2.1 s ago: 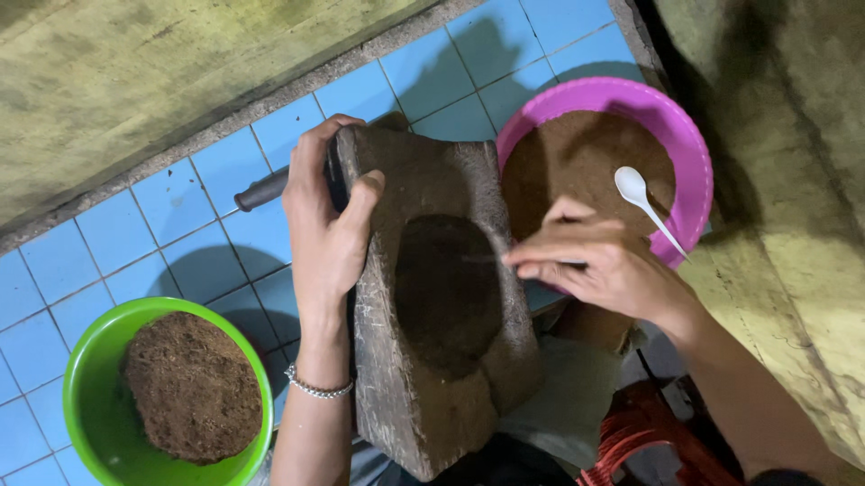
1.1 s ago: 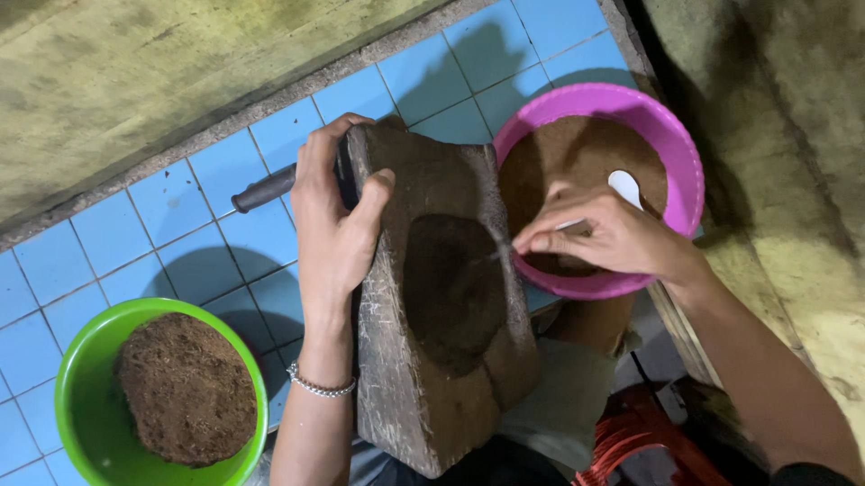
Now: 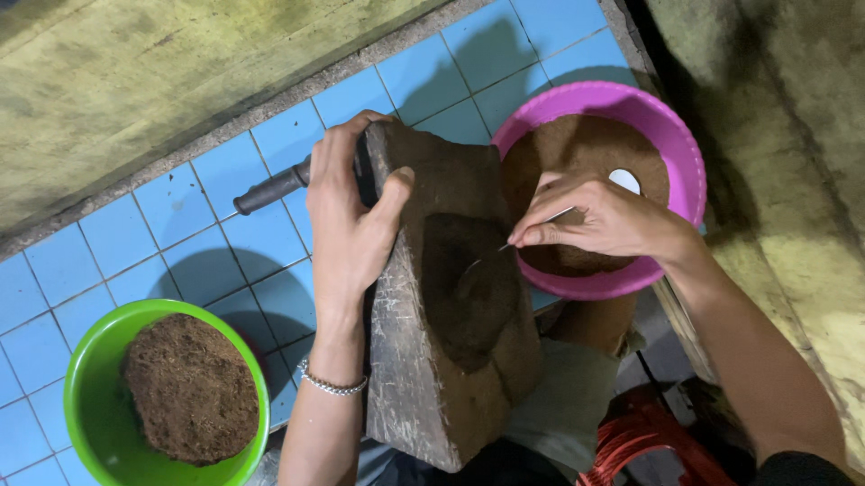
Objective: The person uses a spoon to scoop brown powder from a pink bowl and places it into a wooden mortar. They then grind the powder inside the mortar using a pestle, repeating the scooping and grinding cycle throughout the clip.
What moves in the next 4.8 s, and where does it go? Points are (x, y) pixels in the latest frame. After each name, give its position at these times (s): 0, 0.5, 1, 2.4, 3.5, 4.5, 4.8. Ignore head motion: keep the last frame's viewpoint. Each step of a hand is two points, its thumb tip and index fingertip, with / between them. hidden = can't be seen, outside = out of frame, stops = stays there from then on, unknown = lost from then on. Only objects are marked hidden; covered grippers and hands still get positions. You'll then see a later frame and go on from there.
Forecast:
metal spoon: (507, 246) (503, 244) (514, 263) (689, 251) (513, 319) (487, 241) (513, 252)
right hand: (524, 245)/(510, 246) (532, 243)/(521, 247) (532, 257)/(527, 274) (715, 267)/(711, 263) (514, 343)/(518, 329) (502, 256)/(487, 239) (538, 257)/(514, 245)

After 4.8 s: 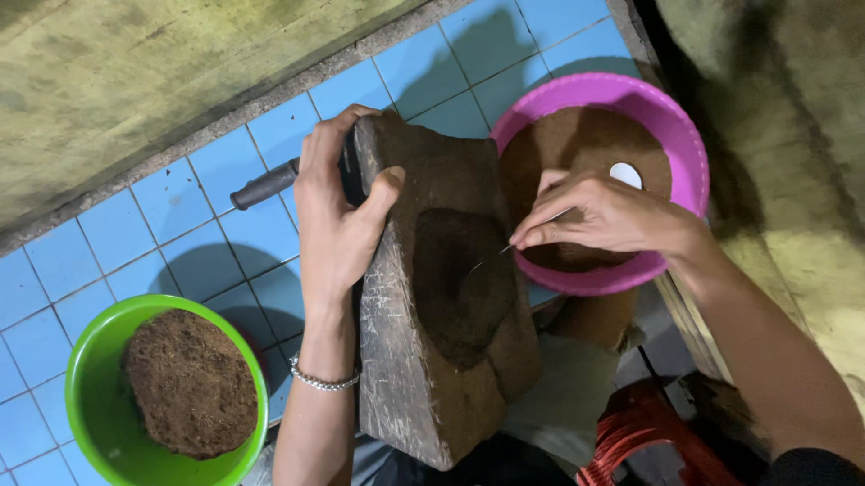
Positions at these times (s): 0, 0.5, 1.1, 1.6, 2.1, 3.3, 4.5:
metal spoon: (511, 247) (487, 244) (514, 252) (526, 258) (531, 263) (514, 351) (536, 272)
right hand: (537, 253)/(512, 240) (510, 254)/(488, 240) (522, 249)/(522, 256) (537, 241)/(543, 263) (543, 242)/(540, 265) (512, 391)/(521, 357) (558, 291)/(550, 270)

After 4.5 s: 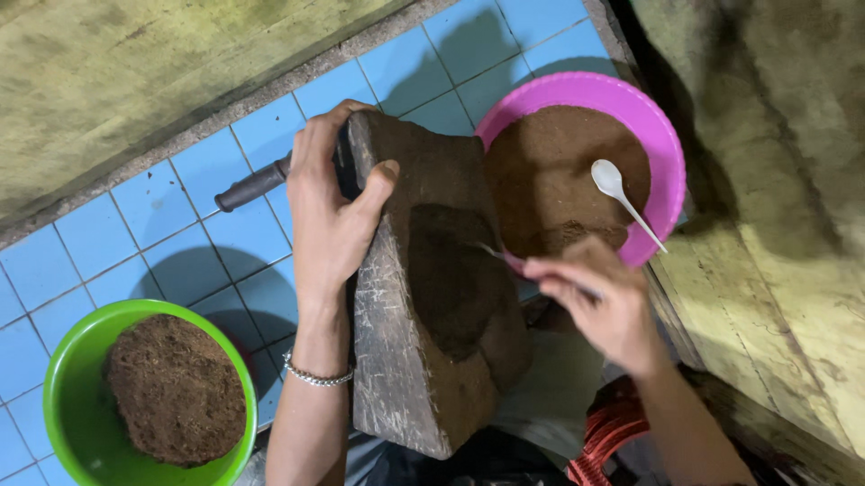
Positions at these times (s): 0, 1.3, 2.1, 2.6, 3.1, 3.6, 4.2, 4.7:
metal spoon: (522, 266) (502, 287) (547, 254) (536, 262) (503, 236) (512, 229) (519, 242) (520, 253)
left hand: (386, 169)/(373, 114) (388, 170)/(371, 113) (401, 167)/(388, 112) stops
right hand: (543, 284)/(535, 264) (514, 311)/(508, 292) (574, 268)/(565, 251) (558, 273)/(552, 262) (518, 248)/(501, 235) (530, 235)/(515, 221) (527, 230)/(530, 245) (525, 237)/(528, 252)

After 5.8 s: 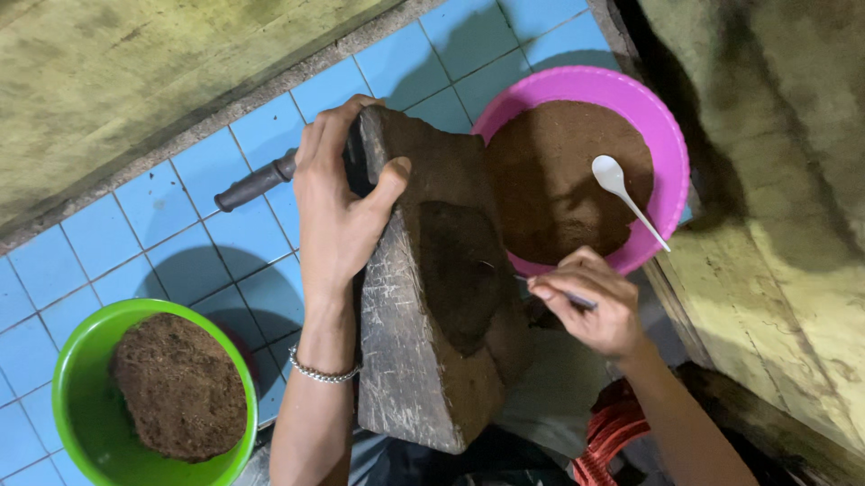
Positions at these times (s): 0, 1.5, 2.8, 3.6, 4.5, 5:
metal spoon: (527, 281) (503, 232) (496, 223) (535, 213) (515, 308) (525, 282)
left hand: (399, 166)/(381, 108) (391, 167)/(375, 113) (394, 171)/(374, 114) (391, 168)/(374, 112) (380, 171)/(365, 112) (380, 171)/(363, 114)
right hand: (535, 293)/(536, 284) (525, 242)/(507, 225) (494, 211)/(504, 223) (550, 180)/(542, 188) (524, 329)/(527, 312) (536, 308)/(541, 282)

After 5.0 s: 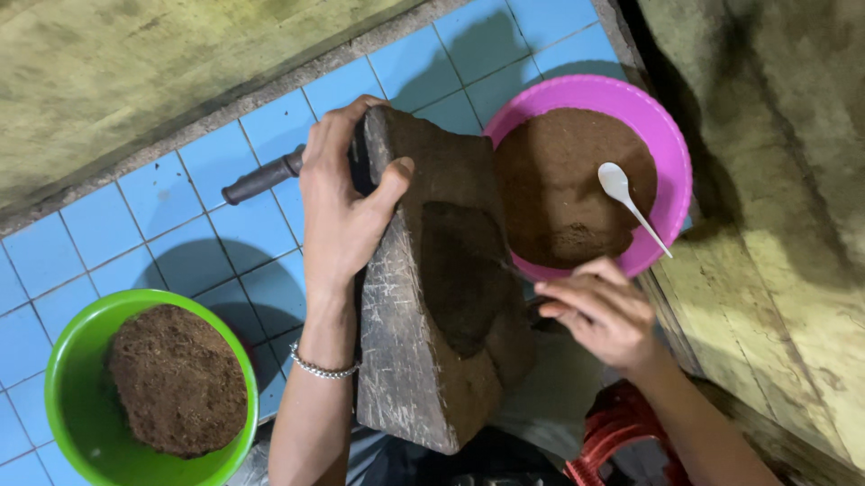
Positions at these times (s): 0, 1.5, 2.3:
wooden mortar: (439, 275) (432, 278) (360, 297)
metal spoon: (532, 283) (646, 227) (433, 332)
left hand: (402, 167)/(387, 110) (390, 168)/(375, 113) (270, 181)/(271, 143)
right hand: (543, 309)/(549, 283) (664, 241)/(668, 241) (463, 401)/(444, 357)

